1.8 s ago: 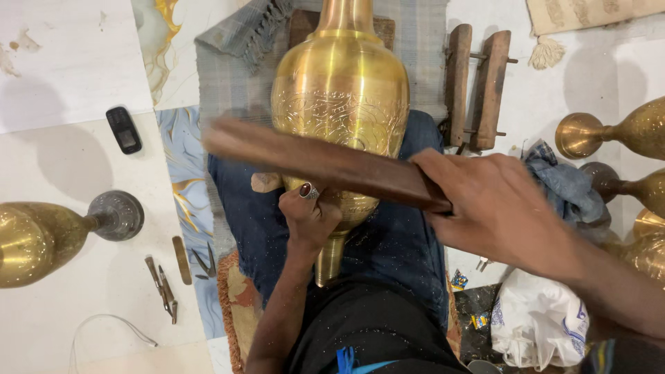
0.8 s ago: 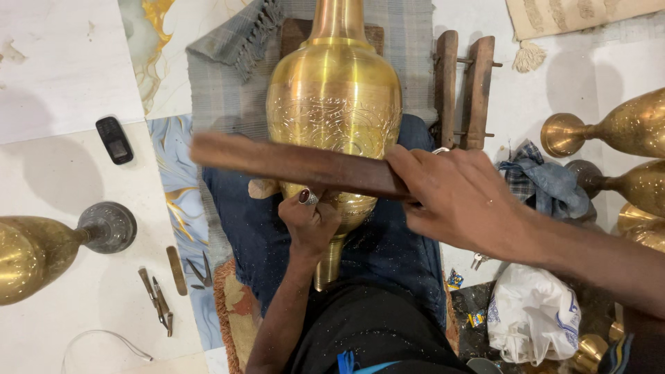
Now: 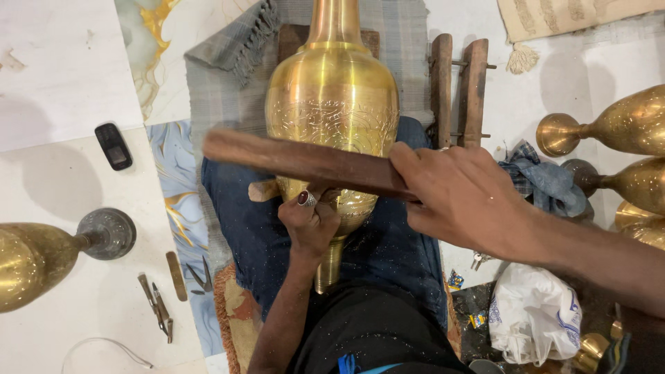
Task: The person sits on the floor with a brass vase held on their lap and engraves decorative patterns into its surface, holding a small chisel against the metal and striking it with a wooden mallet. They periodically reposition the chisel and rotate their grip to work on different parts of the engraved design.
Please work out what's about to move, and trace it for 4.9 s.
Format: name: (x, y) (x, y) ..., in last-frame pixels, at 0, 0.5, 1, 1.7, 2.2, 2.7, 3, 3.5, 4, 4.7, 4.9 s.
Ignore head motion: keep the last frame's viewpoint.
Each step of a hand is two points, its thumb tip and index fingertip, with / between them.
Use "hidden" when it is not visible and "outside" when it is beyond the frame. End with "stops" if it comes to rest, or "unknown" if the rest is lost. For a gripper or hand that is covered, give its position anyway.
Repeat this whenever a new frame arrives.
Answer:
long dark wooden mallet stick: (316, 164) (308, 163) (329, 173) (395, 180) (242, 161) (246, 199) (230, 173) (231, 173) (301, 187) (263, 185) (239, 188)
left hand: (320, 190)/(328, 172) (321, 195)/(329, 174) (328, 206)/(330, 185) (325, 184)/(328, 176) (327, 203)/(314, 192) (326, 205)/(311, 193) (317, 205)/(307, 200) (312, 203)/(309, 204) (310, 199)/(304, 200) (316, 198)/(311, 209) (314, 198)/(311, 204)
right hand: (423, 200)/(409, 170) (414, 205)/(408, 173) (431, 202)/(426, 186) (394, 245)/(409, 237) (408, 205)/(401, 180) (400, 205)/(389, 178) (392, 201)/(380, 171) (398, 202)/(366, 158) (392, 202)/(382, 164) (379, 181)/(359, 149) (376, 183)/(365, 163)

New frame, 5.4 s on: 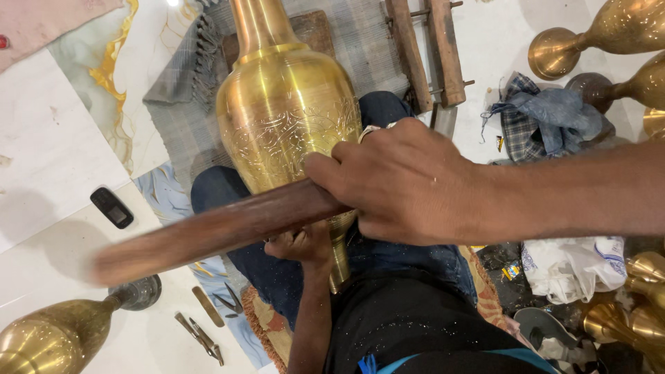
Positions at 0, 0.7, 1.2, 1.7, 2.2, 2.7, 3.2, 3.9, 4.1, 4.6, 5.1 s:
long dark wooden mallet stick: (229, 229) (246, 216) (183, 220) (196, 220) (194, 205) (240, 207) (265, 192) (399, 86) (447, 145) (389, 126) (299, 180)
small metal engraving chisel: hidden hidden hidden hidden hidden hidden hidden (255, 196) (285, 183) (307, 185) hidden
left hand: (302, 202)/(304, 206) (299, 200)/(303, 209) (301, 200)/(301, 202) (295, 203)/(302, 210) (292, 207)/(300, 203) (297, 205)/(304, 201) (305, 198)/(313, 203) (283, 198)/(261, 189) (303, 185)/(301, 178) (311, 188)/(313, 176) (312, 201)/(308, 180)
right hand: (358, 189)/(338, 165) (365, 196)/(350, 175) (352, 192)/(326, 165) (370, 189)/(339, 161) (378, 190)/(355, 163) (382, 191)/(363, 169) (384, 186)/(364, 154) (389, 188)/(399, 169) (415, 218)/(425, 198) (414, 198)/(423, 169) (425, 192)/(377, 150)

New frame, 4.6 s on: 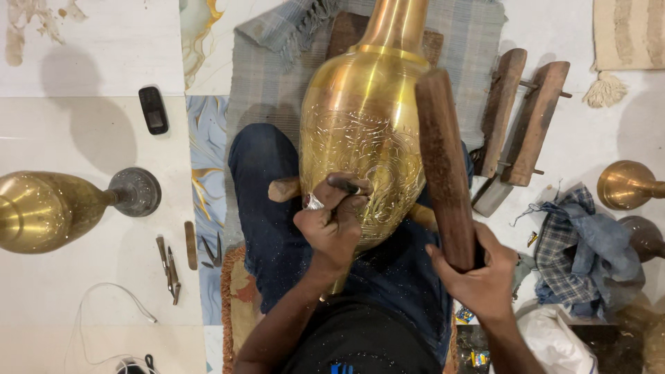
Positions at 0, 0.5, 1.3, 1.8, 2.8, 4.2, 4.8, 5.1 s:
long dark wooden mallet stick: (447, 171) (346, 179) (332, 188) (333, 181) (341, 178) (339, 182) (302, 145) (333, 183)
left hand: (349, 191)/(359, 183) (341, 202)/(349, 182) (335, 203)/(341, 196) (334, 199)/(340, 195) (337, 211)/(342, 206) (337, 202)/(338, 211) stops
right hand: (433, 249)/(456, 227) (458, 253)/(433, 191) (455, 248)/(443, 212) (464, 237)/(453, 205) (457, 239)/(452, 212) (468, 244)/(459, 207) (448, 240)/(456, 205) (480, 242)/(474, 221)

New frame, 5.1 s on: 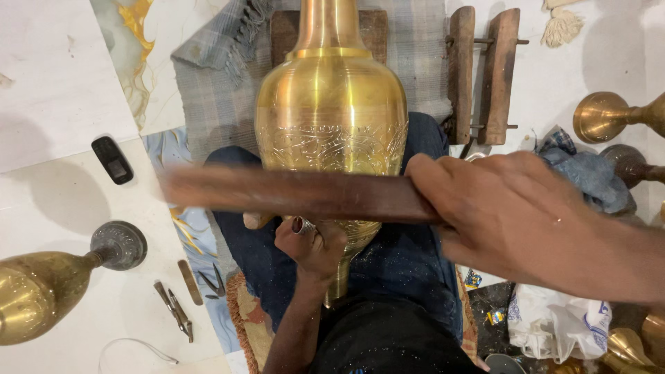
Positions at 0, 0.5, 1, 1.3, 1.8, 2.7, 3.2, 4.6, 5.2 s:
long dark wooden mallet stick: (310, 195) (259, 139) (406, 149) (430, 188) (393, 178) (265, 222) (282, 211) (279, 209) (293, 206)
small metal engraving chisel: hidden hidden (302, 190) (326, 180) (309, 199) hidden hidden hidden hidden
left hand: (318, 209)/(325, 218) (320, 212)/(325, 195) (323, 199)/(313, 186) (330, 191)/(337, 180) (324, 195)/(324, 188) (329, 197)/(320, 195) (331, 194)/(325, 195) (328, 201)/(330, 200) (329, 205)/(332, 208)
right hand: (468, 220)/(457, 201) (438, 222)/(434, 179) (414, 233)/(431, 212) (413, 258)/(424, 240) (405, 235)/(423, 220) (390, 210)/(398, 174) (370, 203)/(401, 185) (394, 206)/(396, 174) (409, 202)/(413, 178)

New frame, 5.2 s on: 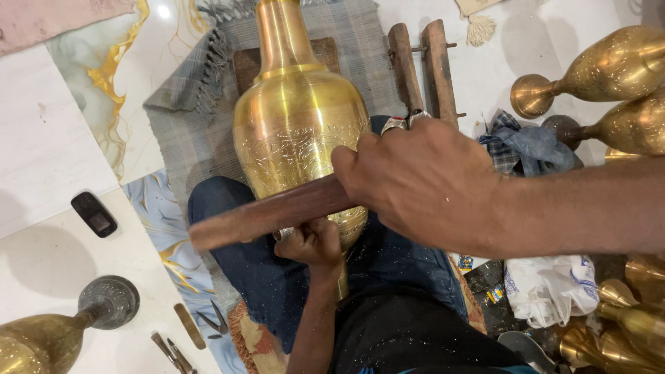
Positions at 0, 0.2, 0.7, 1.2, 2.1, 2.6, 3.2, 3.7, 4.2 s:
long dark wooden mallet stick: (283, 211) (203, 230) (280, 208) (203, 226) (331, 88) (300, 186) (211, 243) (277, 227) (262, 223)
small metal engraving chisel: hidden hidden hidden hidden (265, 195) (284, 202) (304, 209) (305, 213) hidden
left hand: (316, 214)/(319, 217) (316, 214)/(313, 212) (312, 215)/(314, 210) (314, 214)/(312, 207) (289, 198)/(279, 187) (308, 211)/(308, 205) (282, 237)/(296, 204) (315, 224)/(298, 205) (308, 223)/(292, 203)
right hand: (386, 185)/(385, 163) (379, 199)/(357, 176) (390, 181)/(384, 161) (367, 199)/(348, 176) (368, 184)/(368, 149) (420, 212)/(396, 173) (390, 223)/(362, 187) (399, 212)/(383, 183) (394, 222)/(357, 180)

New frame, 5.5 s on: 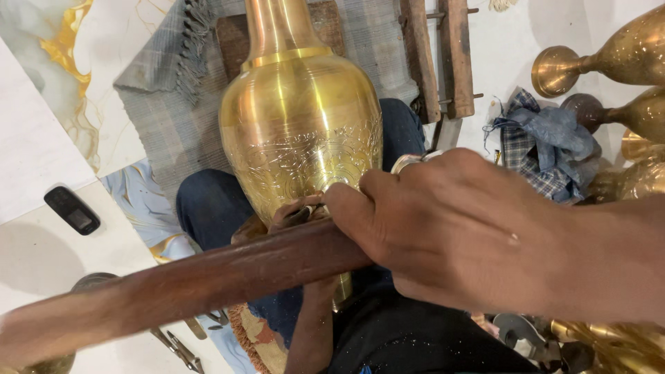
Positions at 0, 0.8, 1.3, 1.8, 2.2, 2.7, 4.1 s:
long dark wooden mallet stick: (197, 285) (241, 243) (270, 242) (272, 239) (211, 276) (189, 270) (208, 265)
left hand: (326, 225)/(293, 202) (329, 231)/(304, 202) (321, 232)/(306, 201) (320, 228)/(298, 203) (312, 227)/(295, 200) (310, 230)/(290, 200) (305, 235)/(307, 204)
right hand: (386, 228)/(367, 198) (408, 219)/(395, 188) (410, 227)/(366, 177) (411, 233)/(391, 185) (384, 243)/(372, 196) (396, 258)/(342, 201) (357, 215)/(340, 189)

